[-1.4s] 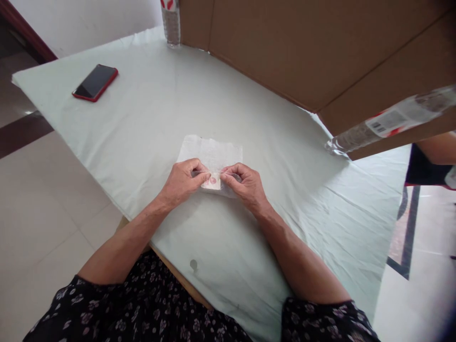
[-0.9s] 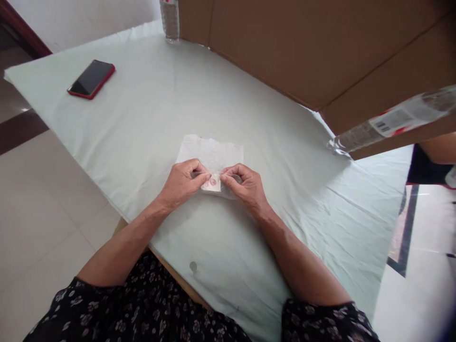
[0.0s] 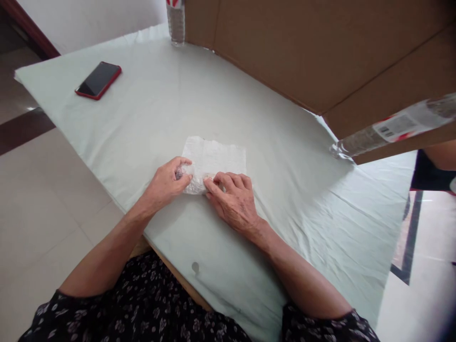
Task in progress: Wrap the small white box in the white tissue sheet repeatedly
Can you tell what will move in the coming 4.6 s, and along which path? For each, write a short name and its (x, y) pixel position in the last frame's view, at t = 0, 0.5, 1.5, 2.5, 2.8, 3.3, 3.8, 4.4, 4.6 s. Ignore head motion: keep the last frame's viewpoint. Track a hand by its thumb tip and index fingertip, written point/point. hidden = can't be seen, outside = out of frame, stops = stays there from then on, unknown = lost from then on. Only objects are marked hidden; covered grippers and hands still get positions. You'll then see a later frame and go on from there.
small white box with red logo: (210, 183) (210, 183) hidden hidden (220, 185) (220, 186) stops
white tissue sheet: (213, 166) (213, 167) (216, 165) (226, 167) (227, 168) (228, 172) (224, 169) (217, 164) (216, 163)
left hand: (189, 176)/(191, 165) (183, 179)/(175, 172) (200, 176)/(197, 176) (204, 174)/(210, 171) (211, 183)/(217, 181) (214, 183)/(218, 180) (214, 183)/(218, 180) (215, 182)/(218, 185) (213, 184)/(223, 168)
right hand: (211, 188)/(205, 182) (211, 188)/(203, 181) (211, 186)/(203, 181) (214, 192)/(208, 191) (233, 186)/(226, 186) (236, 186)/(251, 169) (228, 181)/(242, 157) (223, 174)/(234, 155) (225, 179)/(225, 161)

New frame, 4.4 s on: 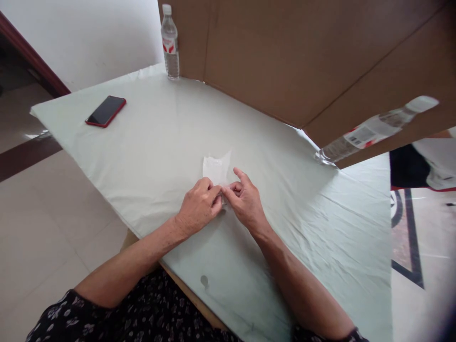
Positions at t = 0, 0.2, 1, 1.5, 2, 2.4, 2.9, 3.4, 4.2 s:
small white box with red logo: (220, 199) (220, 200) (217, 198) hidden hidden hidden (215, 200) (216, 209) (214, 196)
white tissue sheet: (217, 178) (216, 177) (214, 179) (217, 180) (216, 180) (216, 179) (217, 195) (217, 207) (214, 191)
left hand: (217, 195)/(219, 197) (214, 196)/(222, 181) (215, 196)/(221, 184) (217, 195)/(222, 191) (218, 195)/(224, 191) (217, 196)/(224, 190) (214, 196)/(206, 176) (206, 212)/(214, 196) (215, 194)/(214, 177)
right hand: (223, 187)/(231, 169) (225, 191)/(223, 174) (225, 198)/(224, 175) (231, 183)/(221, 168) (213, 169)/(217, 165) (214, 165)/(214, 166) (218, 193)/(213, 193) (220, 217)/(212, 200) (213, 199)/(212, 185)

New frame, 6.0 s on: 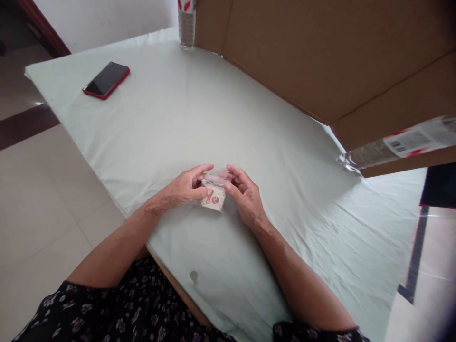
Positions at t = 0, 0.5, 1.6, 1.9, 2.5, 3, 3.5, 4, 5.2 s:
small white box with red logo: (213, 199) (216, 194) (219, 184) stops
left hand: (213, 192)/(213, 166) (216, 185)/(221, 181) (208, 172)/(208, 159) (205, 183)/(207, 156) (206, 192)/(217, 160) (208, 194)/(213, 156) (208, 191)/(218, 159) (207, 191)/(218, 160) (213, 193)/(216, 161)
right hand: (224, 183)/(224, 166) (222, 178)/(221, 167) (215, 194)/(222, 166) (213, 201)/(226, 162) (217, 194)/(226, 164) (216, 197)/(228, 161) (219, 194)/(223, 166) (219, 195)/(222, 169) (224, 186)/(222, 179)

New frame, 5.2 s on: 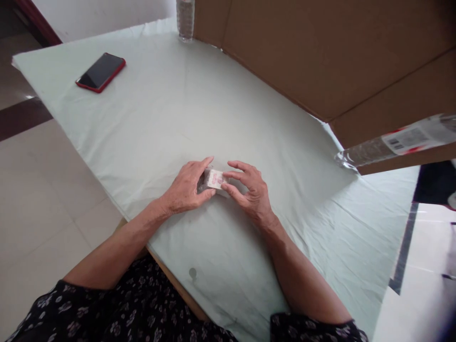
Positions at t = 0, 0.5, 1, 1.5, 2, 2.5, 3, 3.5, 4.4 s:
small white box with red logo: (217, 181) (223, 189) (215, 202) (211, 212) (226, 194) (216, 190) (221, 180) stops
white tissue sheet: (216, 181) (219, 188) (224, 192) (225, 191) (225, 178) (225, 174) (223, 162) (220, 174) (217, 178)
left hand: (212, 190)/(216, 158) (220, 199)/(224, 160) (221, 209)/(229, 168) (216, 189)/(223, 179) (213, 176)/(212, 167) (210, 178)/(208, 160) (183, 161)/(185, 144) (197, 173)/(206, 174) (211, 206)/(210, 163)
right hand: (223, 183)/(222, 176) (235, 177)/(228, 178) (258, 159)/(252, 163) (273, 152)/(270, 152) (236, 175)/(236, 181) (248, 167)/(246, 175) (263, 165)/(264, 155) (234, 227)/(225, 219) (285, 168)/(287, 155)

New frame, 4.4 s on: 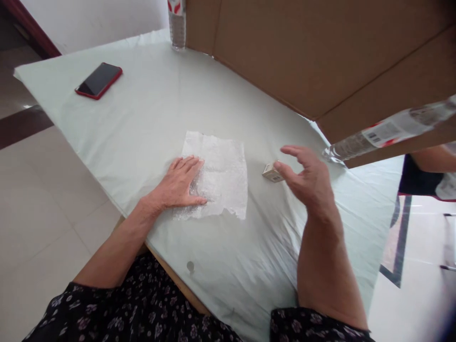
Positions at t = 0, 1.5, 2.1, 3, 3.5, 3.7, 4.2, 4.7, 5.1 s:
small white box with red logo: (274, 172) (277, 170) (215, 174) (216, 175) (217, 174) (216, 180) (214, 181) (214, 181) (211, 182)
white tissue sheet: (213, 176) (213, 176) (213, 176) (209, 162) (214, 162) (213, 165) stops
left hand: (207, 202)/(205, 162) (200, 196)/(199, 164) (198, 196)/(198, 163) (203, 196)/(204, 167) (214, 172)/(207, 174) (212, 175)/(205, 178) (213, 175)/(206, 178) (212, 175)/(206, 177) (209, 175)/(203, 176)
right hand: (273, 163)/(275, 151) (272, 175)/(276, 166) (217, 183)/(213, 165) (230, 179)/(229, 184) (224, 170)/(225, 174) (223, 173)/(224, 177) (223, 176)/(226, 179) (228, 175)/(228, 175) (217, 181)/(211, 183)

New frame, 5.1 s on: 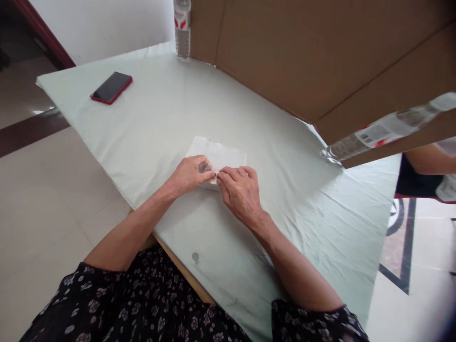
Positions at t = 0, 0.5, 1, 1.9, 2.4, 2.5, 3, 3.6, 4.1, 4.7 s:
white tissue sheet: (216, 161) (215, 163) (214, 172) (214, 172) (211, 165) (211, 165) (216, 161) (214, 159) (211, 164) (218, 163)
left hand: (212, 172)/(207, 173) (192, 168)/(183, 160) (189, 177)/(192, 176) (182, 200)/(189, 202) (198, 180)/(197, 178) (202, 185)/(200, 174) (209, 175)/(203, 172) (211, 173)/(205, 175) (188, 173)/(180, 162) (196, 179)/(190, 178)
right hand: (220, 178)/(214, 180) (215, 182)/(211, 175) (247, 167)/(240, 163) (212, 185)/(211, 171) (226, 188)/(226, 192) (225, 180)/(227, 185) (219, 173)/(226, 178) (223, 179)/(215, 179) (209, 187)/(204, 178) (211, 182)/(204, 177)

